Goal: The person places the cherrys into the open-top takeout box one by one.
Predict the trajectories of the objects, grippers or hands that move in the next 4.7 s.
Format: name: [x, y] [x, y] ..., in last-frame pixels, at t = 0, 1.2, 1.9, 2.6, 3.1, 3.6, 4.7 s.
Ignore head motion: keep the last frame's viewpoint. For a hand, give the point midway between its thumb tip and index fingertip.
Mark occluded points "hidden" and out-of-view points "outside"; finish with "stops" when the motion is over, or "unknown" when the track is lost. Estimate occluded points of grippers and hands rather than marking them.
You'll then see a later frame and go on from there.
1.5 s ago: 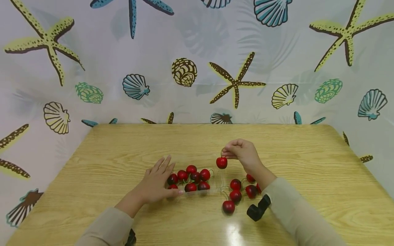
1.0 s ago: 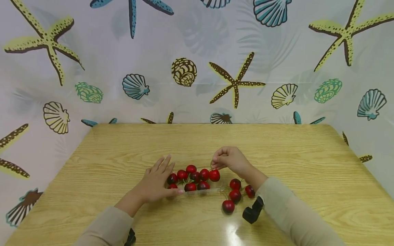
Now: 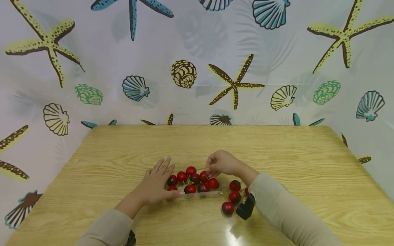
pair of red cherries: [255, 183] [255, 183] [255, 183] [260, 188] [262, 189] [265, 186] [255, 168]
right hand: [196, 165] [214, 161] [222, 165] [228, 174] [231, 176] [237, 166] [239, 149]

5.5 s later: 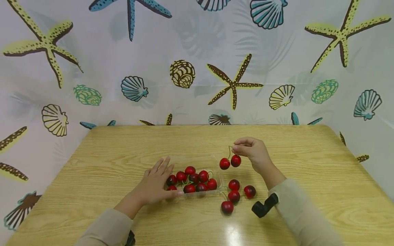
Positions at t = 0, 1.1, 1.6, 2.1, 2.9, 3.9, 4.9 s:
pair of red cherries: [230, 162] [207, 163] [205, 166] stops
right hand: [220, 143] [199, 145] [195, 150] [195, 154] [196, 157] [209, 158] [212, 164]

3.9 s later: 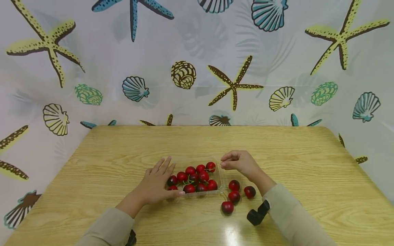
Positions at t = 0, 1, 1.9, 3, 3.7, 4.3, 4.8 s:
pair of red cherries: [231, 202] [231, 202] [231, 203] [234, 201] [236, 188] [236, 180] [231, 174]
right hand: [209, 158] [212, 164] [212, 178] [220, 177] [225, 168] [225, 162] [223, 155]

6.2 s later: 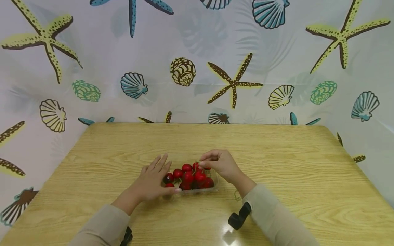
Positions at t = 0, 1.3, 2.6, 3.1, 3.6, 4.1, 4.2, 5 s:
pair of red cherries: [194, 176] [186, 183] stops
right hand: [190, 158] [183, 165] [201, 161] [211, 161] [213, 168] [213, 176] [213, 178] [225, 182]

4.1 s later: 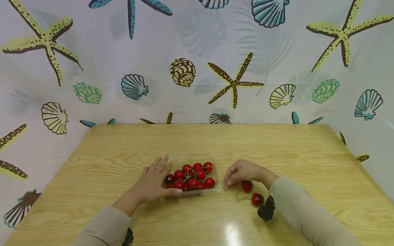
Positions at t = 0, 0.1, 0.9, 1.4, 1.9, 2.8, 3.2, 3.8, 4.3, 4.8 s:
pair of red cherries: [252, 193] [252, 193] [258, 195] [257, 199] [252, 196] [238, 181] [227, 177] [208, 172] [197, 172] [192, 173]
right hand: [214, 177] [215, 179] [226, 182] [228, 181] [229, 175] [220, 161] [213, 156] [200, 151] [190, 153] [187, 154]

